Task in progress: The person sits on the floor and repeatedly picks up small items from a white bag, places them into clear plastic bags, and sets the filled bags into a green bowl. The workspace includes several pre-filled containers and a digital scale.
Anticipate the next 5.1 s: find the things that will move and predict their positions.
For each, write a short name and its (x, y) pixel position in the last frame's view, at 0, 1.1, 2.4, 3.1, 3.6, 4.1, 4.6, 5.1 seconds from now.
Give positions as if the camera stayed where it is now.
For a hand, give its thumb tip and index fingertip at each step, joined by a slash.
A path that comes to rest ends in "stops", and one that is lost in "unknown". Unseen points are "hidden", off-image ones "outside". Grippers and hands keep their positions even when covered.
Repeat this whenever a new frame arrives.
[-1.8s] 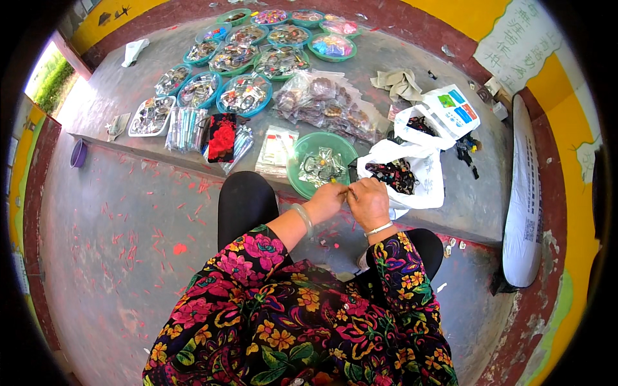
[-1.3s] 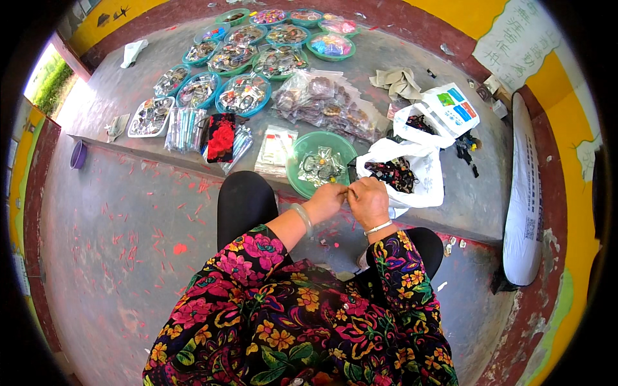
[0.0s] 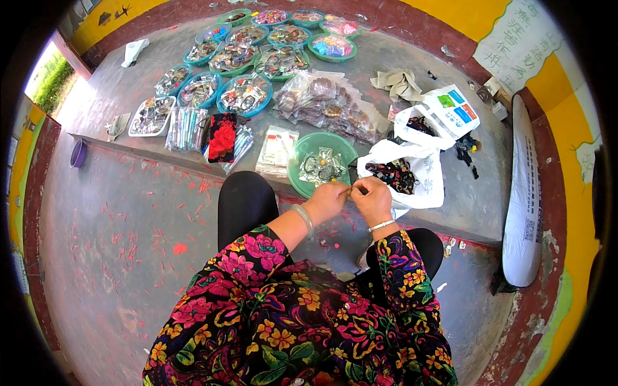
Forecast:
small clear bag with dark cord jewelry: (349, 191) (323, 180) (321, 188) (320, 188) (321, 188) (338, 198) stops
left hand: (347, 193)/(351, 189) (317, 171)/(324, 171) (310, 178)/(320, 178) (310, 178)/(319, 178) (312, 177)/(319, 178) (325, 183)/(333, 184) (316, 181)/(324, 183) (322, 184)/(329, 184)
right hand: (355, 188)/(359, 188) (343, 233)/(340, 227) (355, 209)/(354, 204) (358, 206)/(350, 203) (393, 204)/(389, 198) (455, 289)/(457, 291) (463, 218)/(447, 214) (342, 212)/(343, 217)

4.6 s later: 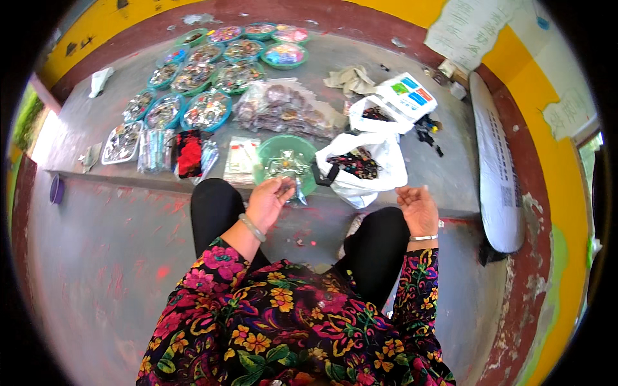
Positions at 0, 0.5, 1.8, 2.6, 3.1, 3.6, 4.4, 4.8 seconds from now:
small clear bag with dark cord jewelry: (295, 191) (298, 190) (312, 202) (312, 211) stops
left hand: (278, 179)/(285, 179) (283, 180)/(290, 180) (304, 194)/(309, 192) (303, 196)/(310, 194) (302, 193)/(307, 194) (301, 193)/(303, 193) (310, 199)/(311, 200) (307, 198)/(309, 203)
right hand: (426, 188)/(408, 188) (307, 204)/(309, 210) (319, 195)/(318, 195) (320, 200)/(314, 194) (321, 199)/(315, 197) (322, 190)/(319, 185) (317, 198)/(315, 199) (317, 197)/(315, 197)

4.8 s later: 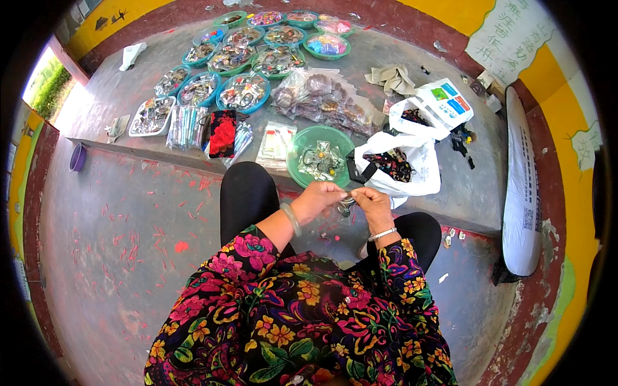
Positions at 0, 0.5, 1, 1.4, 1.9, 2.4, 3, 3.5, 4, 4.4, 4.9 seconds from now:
small clear bag with dark cord jewelry: (346, 205) (345, 202) (349, 200) (347, 209) (356, 192) (358, 189) (356, 189) (352, 192) (354, 191) (337, 189) (322, 168)
left hand: (343, 193)/(344, 198) (340, 189)/(344, 193) (344, 194)/(346, 199) (345, 203)/(344, 205) (336, 186)/(340, 189) (338, 185)/(341, 185) (343, 193)/(344, 194) (341, 199)/(338, 204) (335, 184)/(339, 189) (322, 183)/(325, 186) (313, 171)/(315, 173)
right hand: (353, 193)/(351, 193) (356, 191)/(354, 193) (359, 191)/(357, 192) (353, 197)/(352, 196) (373, 184)/(371, 185) (376, 181)/(373, 184) (374, 182)/(369, 187) (370, 184)/(367, 191) (373, 183)/(370, 193) (384, 184)/(374, 186) (373, 187)/(364, 191)

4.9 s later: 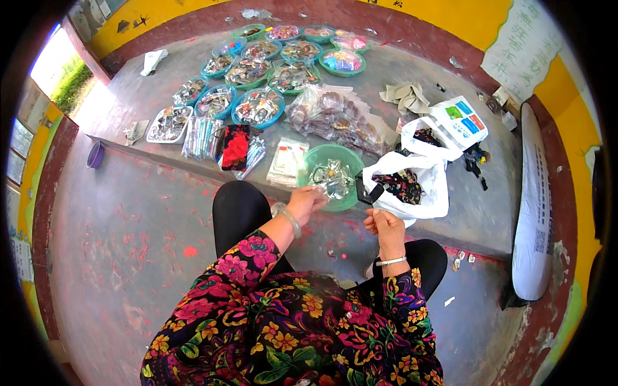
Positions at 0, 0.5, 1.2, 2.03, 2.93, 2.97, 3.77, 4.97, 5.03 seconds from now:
pack of clear bags with red label: (288, 160) (288, 160) (288, 152) (346, 173) (354, 218) stops
left hand: (321, 190)/(323, 191) (298, 180)/(300, 180) (297, 163)/(292, 167) (344, 178)/(346, 178) (353, 219)/(355, 223) (353, 219)/(354, 223) (357, 225)/(359, 227) (357, 220)/(361, 223) (356, 217)/(360, 220)
right hand: (377, 209)/(369, 213) (370, 214)/(362, 218) (360, 221)/(354, 226) (368, 208)/(366, 206) (363, 210)/(361, 215) (364, 209)/(361, 215) (358, 214)/(354, 215) (363, 211)/(362, 214) (361, 212)/(360, 214)

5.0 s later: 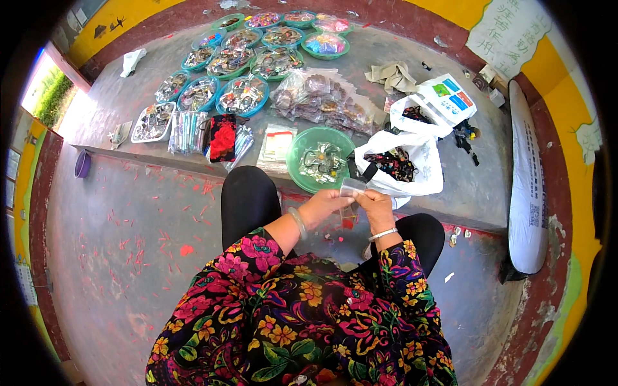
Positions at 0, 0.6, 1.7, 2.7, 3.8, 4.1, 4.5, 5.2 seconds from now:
pack of clear bags with red label: (350, 204) (346, 202) (317, 174) (277, 148) stops
small clear bag with red strip: hidden hidden (373, 187) (364, 182) (343, 176) (348, 181) (351, 183) (353, 188)
left hand: (351, 199)/(356, 201) (349, 198)/(352, 200) (316, 170)/(320, 174) (270, 146)/(264, 142) (332, 183)/(337, 186) (338, 187)/(343, 191) (343, 194)/(347, 194) (344, 191)/(347, 187)
right hand: (356, 192)/(356, 195) (358, 192)/(359, 194) (380, 183)/(376, 183) (370, 189)/(366, 194) (354, 196)/(352, 191) (352, 199)/(350, 198) (355, 199)/(353, 199) (357, 198)/(359, 201)

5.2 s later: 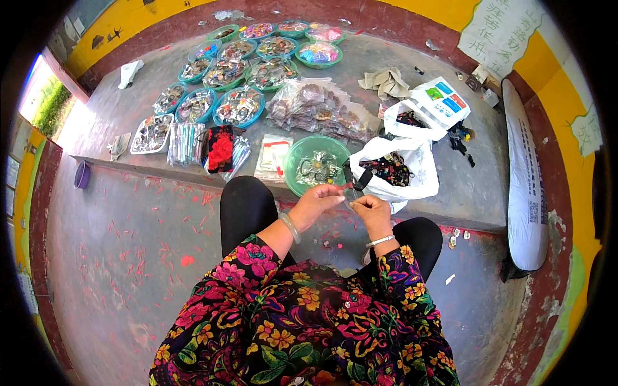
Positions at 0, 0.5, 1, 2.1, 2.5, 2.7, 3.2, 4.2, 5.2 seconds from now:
small clear bag with red strip: (349, 194) (346, 196) (337, 204) (342, 214) (334, 206) (337, 204) (338, 216) (350, 208) (360, 197)
left hand: (339, 198)/(342, 194) (329, 189)/(337, 185) (331, 195)/(334, 195) (337, 211)/(339, 215) (331, 195)/(330, 200) (333, 203)/(329, 206) (337, 218)/(336, 218) (345, 209)/(345, 207) (335, 196)/(341, 194)
right hand: (352, 204)/(355, 207) (362, 205)/(362, 200) (347, 214)/(351, 199) (351, 206)/(349, 206) (349, 212)/(348, 208) (348, 213)/(346, 200) (343, 223)/(342, 217) (347, 218)/(351, 219) (360, 200)/(353, 201)

